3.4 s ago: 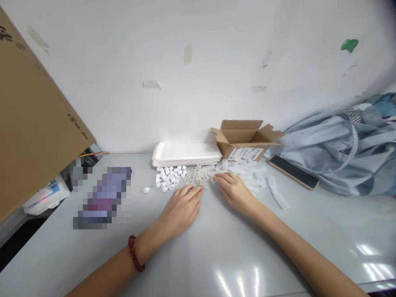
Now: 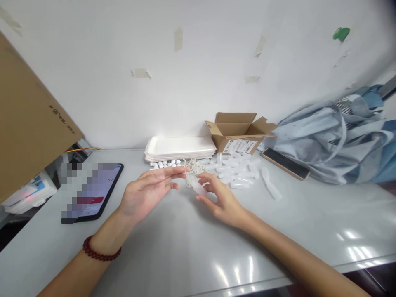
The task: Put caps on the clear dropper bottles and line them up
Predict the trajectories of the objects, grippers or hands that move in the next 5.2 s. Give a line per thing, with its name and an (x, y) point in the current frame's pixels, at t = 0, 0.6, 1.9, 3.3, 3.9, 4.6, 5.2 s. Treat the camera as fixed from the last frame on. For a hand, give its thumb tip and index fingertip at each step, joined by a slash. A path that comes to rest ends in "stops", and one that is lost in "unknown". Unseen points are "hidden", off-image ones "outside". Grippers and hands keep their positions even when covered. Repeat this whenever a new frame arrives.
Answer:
clear dropper bottle: (199, 189) (198, 190) (195, 198) (196, 197) (197, 198) (199, 203) (198, 198)
thin white nozzle cap: (188, 175) (189, 179) (188, 189) (189, 184) (189, 185) (190, 188) (197, 185)
left hand: (164, 177)/(180, 170) (173, 182)/(188, 174) (191, 192)/(193, 187) (192, 190)/(185, 175) (193, 191)/(187, 175) (194, 194)/(196, 198) (197, 207)/(202, 189)
right hand: (200, 197)/(197, 178) (199, 200)/(191, 183) (192, 206)/(188, 188) (194, 204)/(194, 189) (193, 205)/(195, 191) (197, 195)/(196, 190) (198, 187)/(198, 187)

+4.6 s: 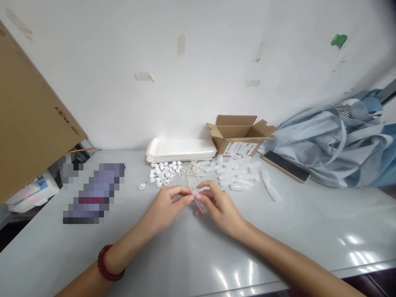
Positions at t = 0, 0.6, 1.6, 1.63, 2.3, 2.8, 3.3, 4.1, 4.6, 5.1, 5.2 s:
clear dropper bottle: (200, 204) (199, 198) (164, 215) (164, 215) (163, 217) (165, 217) stops
clear dropper bottle: (227, 182) (227, 182) (227, 182) (227, 182) (227, 182) (225, 182) (224, 182) (212, 183) (195, 190) stops
thin white nozzle cap: (191, 189) (197, 186) hidden hidden hidden hidden hidden (167, 200) stops
left hand: (194, 195)/(197, 200) (198, 208)/(202, 190) (163, 223)/(174, 212) (163, 223)/(174, 211) (160, 225)/(174, 213) (189, 192)/(196, 186) (184, 185)/(185, 176) (176, 178)/(177, 177) (181, 183)/(179, 181) (181, 185)/(180, 184) (181, 185)/(181, 183)
right hand: (198, 196)/(197, 191) (199, 189)/(199, 188) (184, 246)/(171, 213) (184, 246)/(171, 213) (183, 249)/(168, 219) (208, 194)/(203, 196) (230, 182)/(223, 184) (216, 186)/(208, 181) (207, 197)/(205, 188) (206, 198)/(205, 190) (205, 199)/(205, 192)

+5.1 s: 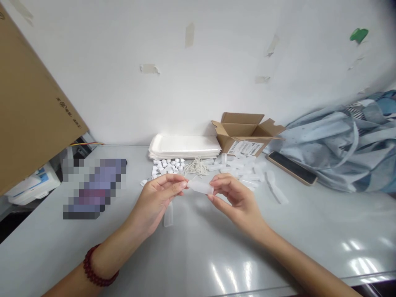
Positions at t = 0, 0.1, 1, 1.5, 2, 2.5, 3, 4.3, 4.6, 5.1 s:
clear dropper bottle: (201, 187) (201, 188) (199, 200) (201, 203) (197, 205) (199, 203) (193, 202) (176, 214) stops
thin white nozzle cap: (188, 182) (188, 183) (190, 187) (195, 186) (189, 191) (189, 190) (190, 190) (176, 197) stops
left hand: (186, 183)/(185, 182) (186, 182)/(186, 181) (193, 190)/(193, 182) (196, 191)/(194, 177) (177, 176)/(175, 167) (200, 218)/(204, 195) (190, 211)/(196, 193) (161, 225)/(174, 203) (160, 224)/(175, 208) (158, 224)/(173, 212)
right hand: (211, 197)/(211, 190) (211, 199)/(211, 191) (200, 208)/(201, 195) (199, 214)/(197, 191) (197, 214)/(194, 201) (198, 205)/(195, 197) (195, 210)/(193, 199) (183, 227)/(179, 208) stops

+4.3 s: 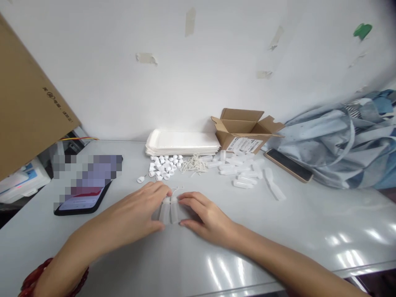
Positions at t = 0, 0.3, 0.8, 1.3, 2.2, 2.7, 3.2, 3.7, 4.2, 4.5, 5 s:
clear dropper bottle: (165, 213) (165, 214) (165, 214) (166, 214) (163, 200) (162, 202) stops
clear dropper bottle: (174, 212) (173, 213) (173, 213) (173, 213) (173, 201) stops
clear dropper bottle: (243, 184) (243, 184) (243, 184) (243, 184) (243, 184) (241, 183) (239, 182) (234, 180) (201, 184) (202, 184) (205, 181)
thin white nozzle cap: hidden hidden hidden hidden hidden hidden hidden hidden (186, 185) (190, 181) (194, 178)
left hand: (159, 223)/(172, 201) (158, 222)/(173, 206) (156, 222)/(171, 210) (163, 222)/(171, 210) (173, 205)/(168, 197) (185, 189)/(190, 185) (202, 179)/(203, 177) (180, 168)/(184, 148) (180, 185)/(190, 166) (185, 191)/(194, 177) (191, 196)/(197, 179)
right hand: (182, 225)/(177, 206) (181, 224)/(177, 206) (179, 226)/(178, 207) (178, 226)/(181, 212) (182, 225)/(177, 206) (236, 177)/(232, 177) (245, 181)/(239, 177) (238, 183)/(231, 179) (209, 190)/(211, 183) (210, 188)/(214, 183) (211, 183)/(218, 185)

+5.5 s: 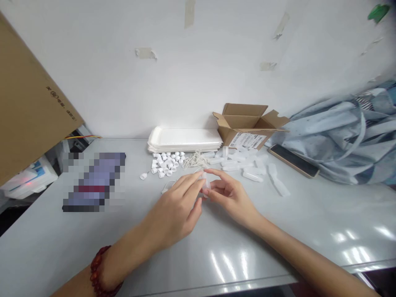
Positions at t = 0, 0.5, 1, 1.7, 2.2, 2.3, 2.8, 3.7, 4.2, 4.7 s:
clear dropper bottle: (205, 183) (208, 182) (208, 185) (210, 182) (206, 192) (207, 191) (212, 185) (209, 188) stops
thin white nozzle cap: (199, 173) (202, 173) (205, 172) (207, 171) (206, 172) (206, 172) (205, 174) (199, 176) (198, 180) (201, 177)
left hand: (199, 200)/(209, 181) (201, 202)/(213, 188) (201, 201)/(211, 189) (201, 201)/(211, 184) (198, 194)/(208, 187) (197, 194)/(207, 186) (196, 196)/(208, 178) (201, 191)/(202, 186) (204, 187)/(208, 191) (202, 185)/(203, 187)
right hand: (205, 190)/(203, 170) (208, 187)/(207, 176) (207, 189)/(207, 178) (207, 187)/(206, 173) (203, 202)/(200, 177) (204, 199)/(202, 178) (209, 194)/(207, 177) (207, 195)/(206, 183) (206, 202)/(203, 183) (203, 201)/(206, 185)

